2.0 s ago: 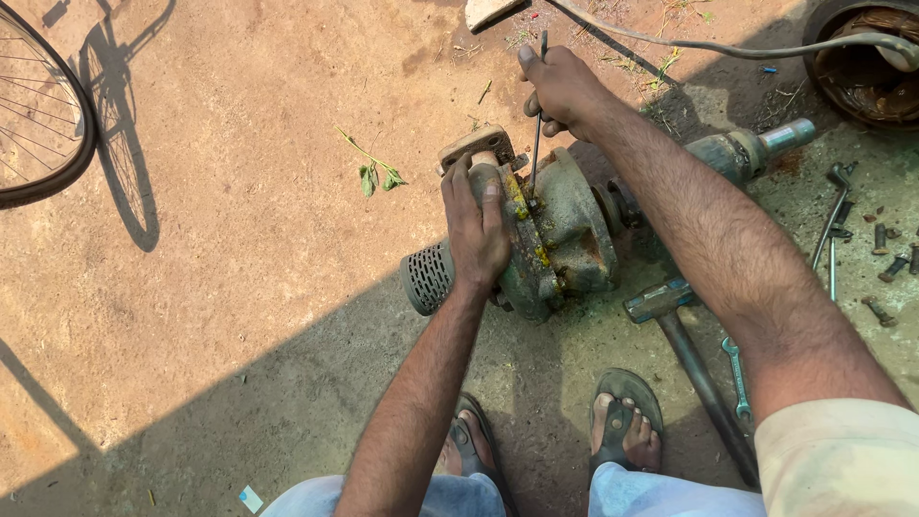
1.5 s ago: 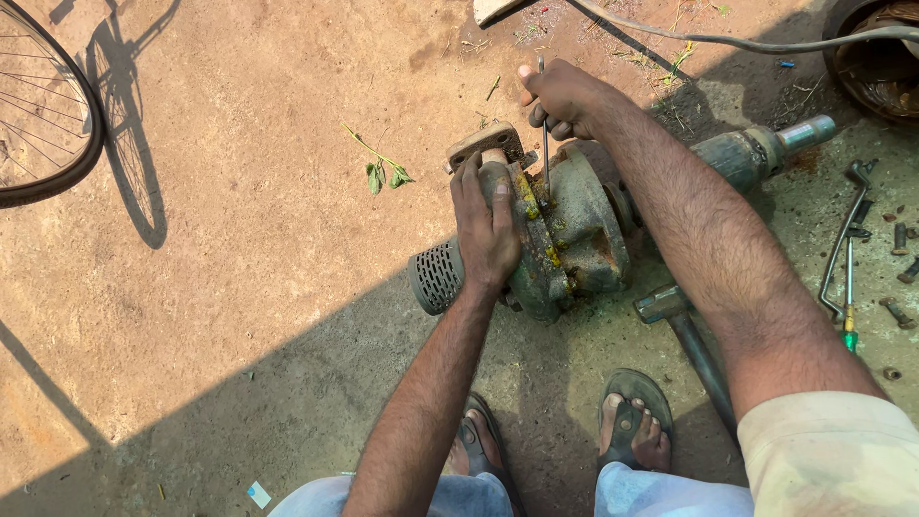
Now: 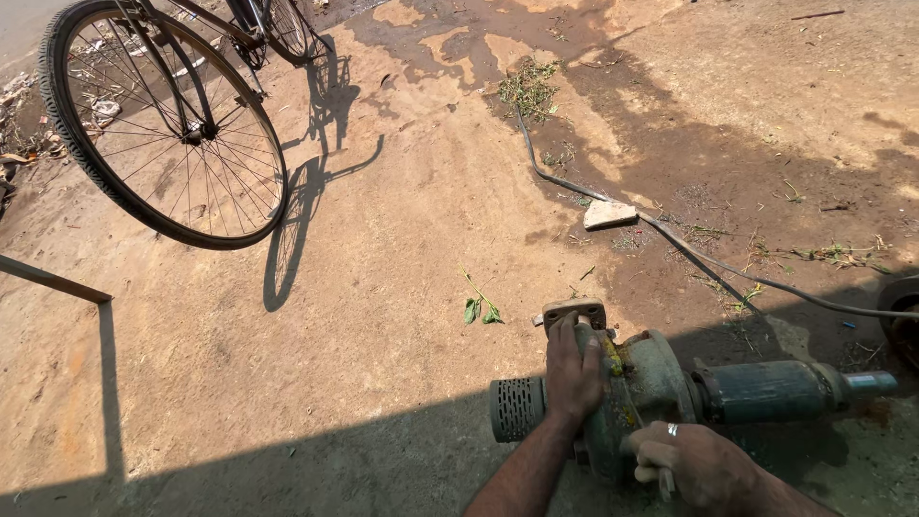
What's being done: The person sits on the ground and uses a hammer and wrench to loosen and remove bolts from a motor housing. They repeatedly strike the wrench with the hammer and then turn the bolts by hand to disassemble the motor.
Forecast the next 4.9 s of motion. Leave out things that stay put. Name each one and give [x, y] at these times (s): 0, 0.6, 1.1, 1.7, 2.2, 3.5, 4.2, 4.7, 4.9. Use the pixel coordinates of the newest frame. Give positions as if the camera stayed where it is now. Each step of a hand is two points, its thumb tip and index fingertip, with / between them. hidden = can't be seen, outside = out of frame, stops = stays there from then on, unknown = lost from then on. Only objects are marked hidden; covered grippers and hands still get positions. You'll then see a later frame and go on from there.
dark rusty open-ended wrench: [658, 467] [663, 291] [655, 296] [719, 298] [661, 306] [721, 294] [637, 306] [687, 420] [722, 439]
left hand: [593, 338]/[573, 312] [615, 328]/[597, 301] [617, 328]/[598, 302] stops
right hand: [638, 461]/[638, 438] [670, 244]/[656, 266] [644, 288]/[641, 304] [737, 258]/[716, 281] [662, 262]/[652, 286] [730, 262]/[712, 264] [628, 287]/[639, 297] [674, 448]/[680, 433] [711, 442]/[703, 410]

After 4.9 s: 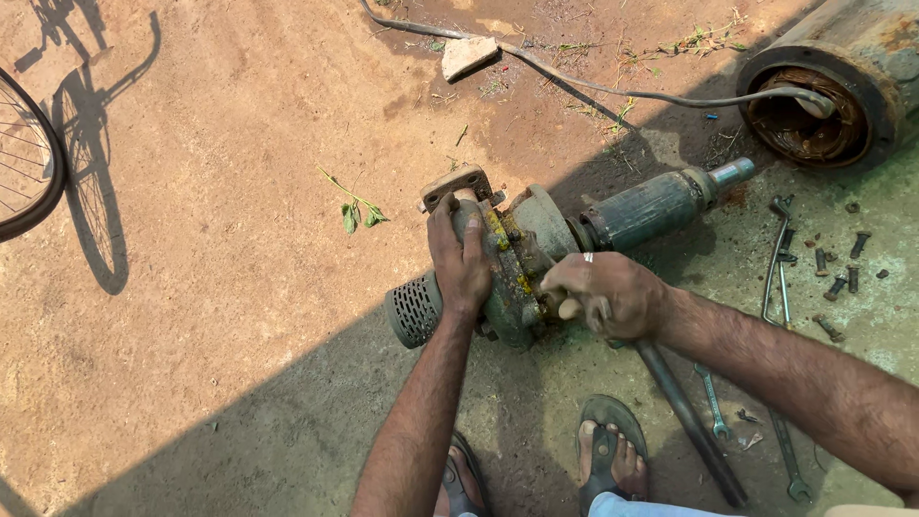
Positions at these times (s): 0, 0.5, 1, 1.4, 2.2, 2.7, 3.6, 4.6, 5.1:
dark rusty open-ended wrench: [570, 297] [522, 153] [537, 200] [567, 188] [501, 178] [507, 161] [487, 183] [516, 154] [495, 188]
right hand: [561, 304]/[549, 275] [518, 99]/[505, 116] [521, 204]/[519, 209] [566, 183]/[555, 192] [484, 153]/[497, 165] [496, 143]/[506, 144] [476, 171]/[490, 164] [502, 109]/[500, 113] [476, 172]/[493, 176]

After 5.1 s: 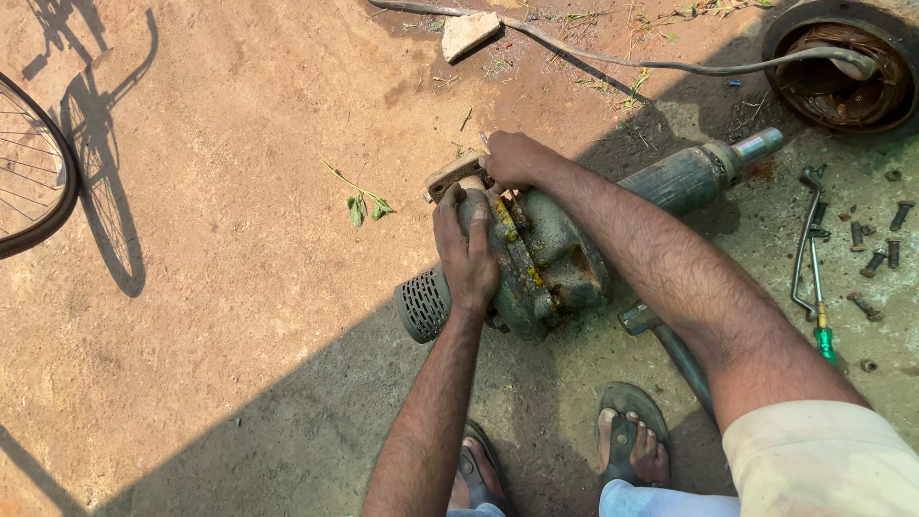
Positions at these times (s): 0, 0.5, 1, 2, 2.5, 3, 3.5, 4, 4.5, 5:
dark rusty open-ended wrench: [500, 175] [536, 208] [546, 250] [537, 210] [543, 200] [542, 204] [529, 195] [519, 193] [520, 198] [580, 159]
left hand: [479, 210]/[457, 187] [481, 210]/[459, 187] [480, 214]/[458, 189] [473, 215]/[452, 190] [471, 224]/[451, 192] [467, 221]/[448, 196] [466, 217]/[446, 193] [456, 209]/[438, 187] stops
right hand: [480, 160]/[497, 162] [517, 216]/[521, 204] [547, 258]/[546, 239] [532, 236]/[533, 215] [532, 241]/[533, 212] [527, 238]/[530, 218] [525, 238]/[517, 207] [512, 233]/[513, 211] [519, 228]/[520, 212] [567, 205]/[574, 179]

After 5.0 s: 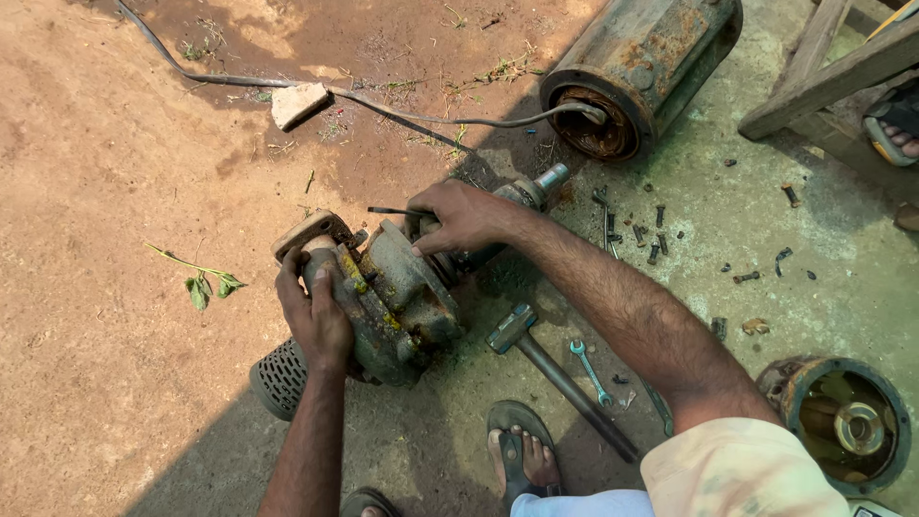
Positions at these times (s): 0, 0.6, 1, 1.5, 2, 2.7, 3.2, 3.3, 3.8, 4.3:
dark rusty open-ended wrench: [424, 214] [597, 307] [572, 276] [456, 327] [456, 363] [454, 364] [458, 360] [456, 364] [459, 362] [464, 365]
small sledgehammer with metal handle: [554, 373] [554, 373] [554, 373] [554, 373] [554, 373] [554, 373] [555, 362] [554, 363] [569, 371] [630, 322]
left hand: [319, 275]/[299, 253] [331, 265]/[310, 245] [334, 265]/[309, 247] [339, 264]/[317, 248] [341, 266]/[317, 250] [425, 383]/[428, 335] [443, 391]/[447, 343] [446, 394]/[448, 347] [455, 395]/[456, 353] [473, 377]/[456, 356]
right hand: [420, 255]/[423, 232] [577, 314]/[585, 292] [571, 261]/[557, 259] [450, 325]/[439, 323] [450, 366]/[440, 365] [475, 391]/[452, 352] [579, 406]/[587, 377] [573, 404]/[583, 373] [571, 390]/[574, 376] [623, 380]/[634, 327]

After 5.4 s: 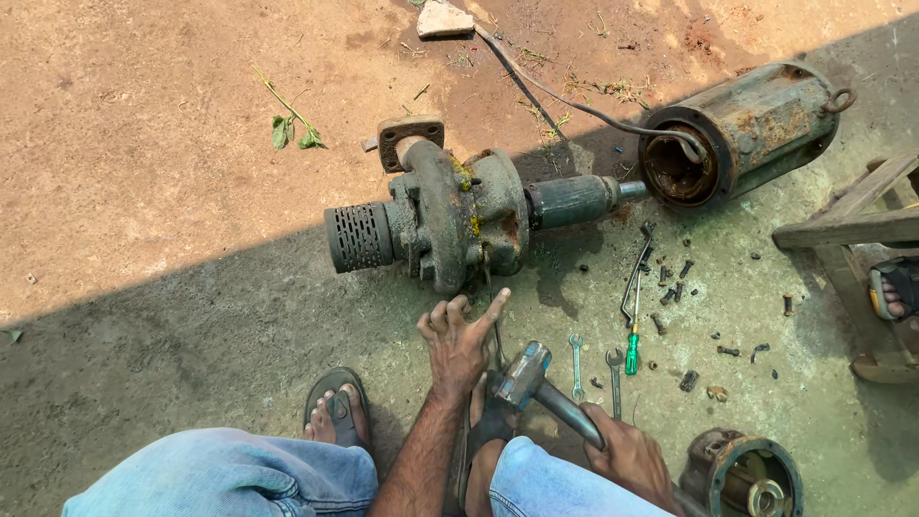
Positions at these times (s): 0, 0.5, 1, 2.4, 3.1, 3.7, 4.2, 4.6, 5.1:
dark rusty open-ended wrench: [495, 327] [501, 308] [512, 305] [540, 244] [525, 268] [504, 305] [572, 286] [546, 208] [514, 184]
small sledgehammer with metal handle: [564, 409] [569, 401] [580, 403] [599, 395] stops
left hand: [480, 316]/[504, 290] [462, 285]/[473, 246] [457, 231]/[484, 206] [460, 180]/[442, 146] stops
right hand: [593, 438]/[584, 397] [572, 430]/[580, 408] [552, 374]/[571, 354] [549, 259]/[540, 250] [532, 285]/[533, 267] [496, 300]/[506, 308] [590, 296]/[560, 280] [546, 198]/[528, 220] [513, 161]/[509, 194]

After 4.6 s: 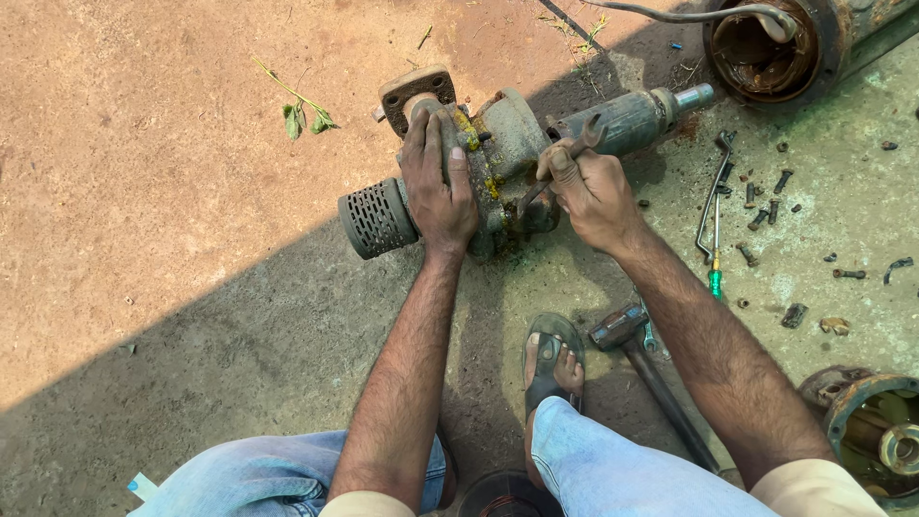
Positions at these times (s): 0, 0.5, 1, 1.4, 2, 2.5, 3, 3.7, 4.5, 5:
dark rusty open-ended wrench: [560, 165] [523, 139] [558, 285] [564, 146] [521, 276] [545, 276] [576, 292] [522, 185] [533, 299] [543, 153]
right hand: [555, 156]/[544, 183] [514, 113]/[521, 152] [545, 318]/[553, 302] [574, 132]/[553, 161] [519, 287]/[522, 280] [561, 315]/[549, 301] [550, 295]/[560, 281] [507, 190]/[507, 191] [531, 314]/[521, 303] [530, 127]/[527, 135]

